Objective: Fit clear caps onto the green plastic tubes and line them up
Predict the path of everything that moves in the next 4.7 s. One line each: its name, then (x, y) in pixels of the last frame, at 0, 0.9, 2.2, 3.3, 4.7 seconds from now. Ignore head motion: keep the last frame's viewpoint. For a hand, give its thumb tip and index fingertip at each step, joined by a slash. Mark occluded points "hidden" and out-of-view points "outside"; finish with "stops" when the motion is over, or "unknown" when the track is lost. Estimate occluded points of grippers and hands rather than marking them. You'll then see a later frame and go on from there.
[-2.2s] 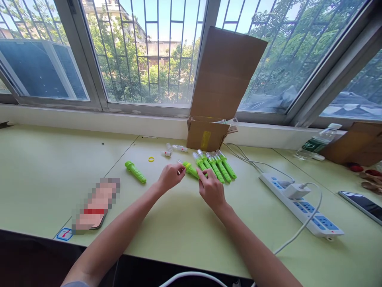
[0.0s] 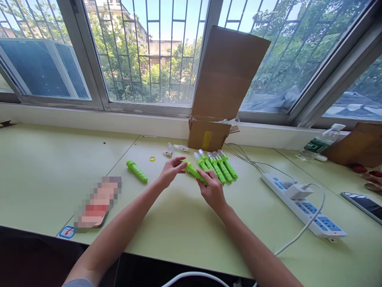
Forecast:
left hand: (188, 164)/(187, 159) (188, 163)/(184, 157) (188, 164)/(184, 157) (176, 166)/(174, 169) (173, 163)/(171, 152)
right hand: (199, 179)/(197, 169) (197, 177)/(194, 173) (194, 177)/(194, 176) (193, 180)/(191, 180) (192, 181)/(190, 180)

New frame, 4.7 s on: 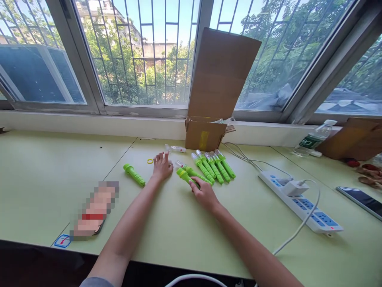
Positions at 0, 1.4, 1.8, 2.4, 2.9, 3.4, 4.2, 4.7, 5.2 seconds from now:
small white insert with red mark: hidden (173, 164) (173, 166) (172, 172) (171, 174) (171, 176) (172, 175) (176, 168) (176, 167)
left hand: (171, 165)/(168, 154) (176, 163)/(174, 165) (177, 166)/(174, 167) (175, 165)/(174, 171) (177, 167)/(174, 173) (179, 170)/(177, 174) (179, 169)/(176, 174) (177, 163)/(175, 165) (179, 166)/(176, 163)

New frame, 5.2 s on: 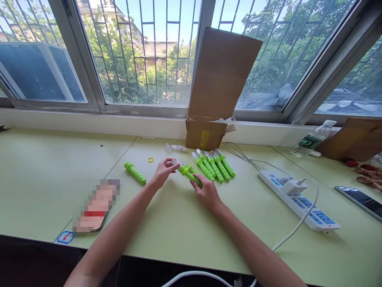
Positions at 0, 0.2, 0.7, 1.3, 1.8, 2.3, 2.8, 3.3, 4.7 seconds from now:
clear plastic cap: (168, 148) (168, 148) (168, 148) (168, 147) (167, 154) (172, 166) (170, 171) (170, 156) (174, 165)
left hand: (180, 165)/(176, 161) (181, 164)/(178, 161) (176, 152)/(179, 156) (176, 157)/(171, 151) (170, 162)/(167, 162) (174, 173)/(170, 172) (170, 178)/(167, 174) (175, 159)/(172, 155) (177, 164)/(178, 164)
right hand: (192, 182)/(191, 174) (192, 182)/(191, 174) (192, 181)/(193, 182) (193, 181)/(194, 183) (191, 182)/(192, 182) (191, 183)/(192, 182) (191, 183)/(192, 182) (191, 183)/(192, 182) (189, 184)/(190, 179)

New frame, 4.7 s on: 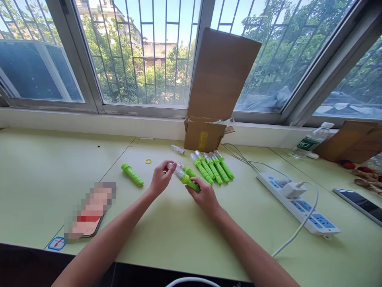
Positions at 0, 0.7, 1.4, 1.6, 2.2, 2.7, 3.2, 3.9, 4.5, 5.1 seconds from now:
small white insert with red mark: (178, 171) (178, 172) (176, 171) (176, 171) (175, 171) (174, 171) (175, 171) (173, 174) (171, 177) (171, 179)
clear plastic cap: (172, 167) (171, 167) (169, 166) (169, 165) (169, 166) (169, 166) (168, 165) (167, 169) (168, 174) (169, 178)
left hand: (176, 166)/(176, 166) (176, 166)/(174, 164) (174, 166)/(173, 163) (174, 165)/(173, 163) (173, 165)/(173, 163) (173, 164)/(172, 163) (173, 164)/(171, 163) (171, 163)/(172, 165) (174, 167)/(171, 173) (174, 166)/(172, 175)

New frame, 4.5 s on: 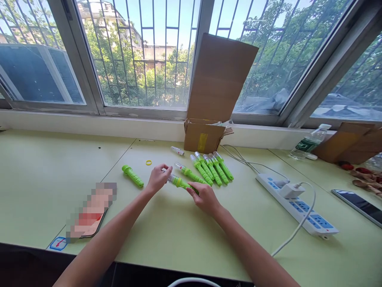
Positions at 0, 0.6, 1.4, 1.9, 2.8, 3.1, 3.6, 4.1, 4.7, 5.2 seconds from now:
small yellow ring: (179, 183) (180, 183) (179, 186) (182, 186) (185, 187) (182, 190) stops
clear plastic cap: (168, 175) (169, 179) (170, 180) (175, 185) (179, 186) (175, 189) (179, 188) stops
left hand: (173, 168)/(171, 174) (174, 167)/(172, 176) (175, 171)/(173, 175) (180, 195)/(173, 191) (177, 190)/(177, 187) (180, 201)/(174, 198) (174, 186)/(176, 187) (178, 193)/(177, 188) (185, 201)/(176, 194) (176, 196)/(176, 192)
right hand: (188, 189)/(186, 188) (188, 189)/(188, 183) (187, 191)/(186, 197) (196, 186)/(192, 184) (196, 189)/(196, 190) (195, 185)/(194, 188) (196, 194)/(196, 196) (197, 189)/(196, 191) (198, 191)/(194, 192) (197, 193)/(195, 195)

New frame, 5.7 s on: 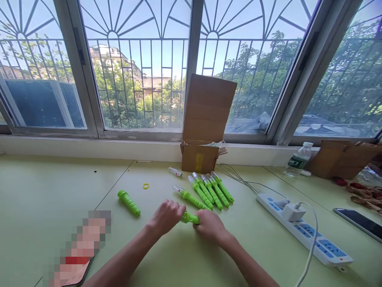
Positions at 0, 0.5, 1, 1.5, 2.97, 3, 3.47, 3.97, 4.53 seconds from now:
left hand: (176, 211)/(179, 213) (176, 219)/(177, 214) (180, 222)/(176, 217) (175, 220)/(174, 217) (177, 224)/(175, 220) (177, 223)/(175, 220) (175, 214)/(178, 215) (179, 222)/(177, 218) (177, 220)/(176, 217)
right hand: (199, 224)/(199, 227) (196, 219)/(197, 221) (197, 215)/(197, 218) (197, 215)/(196, 217) (199, 216)/(197, 218) (199, 216)/(197, 218) (200, 225)/(201, 226) (197, 210)/(197, 213) (200, 218)/(199, 219)

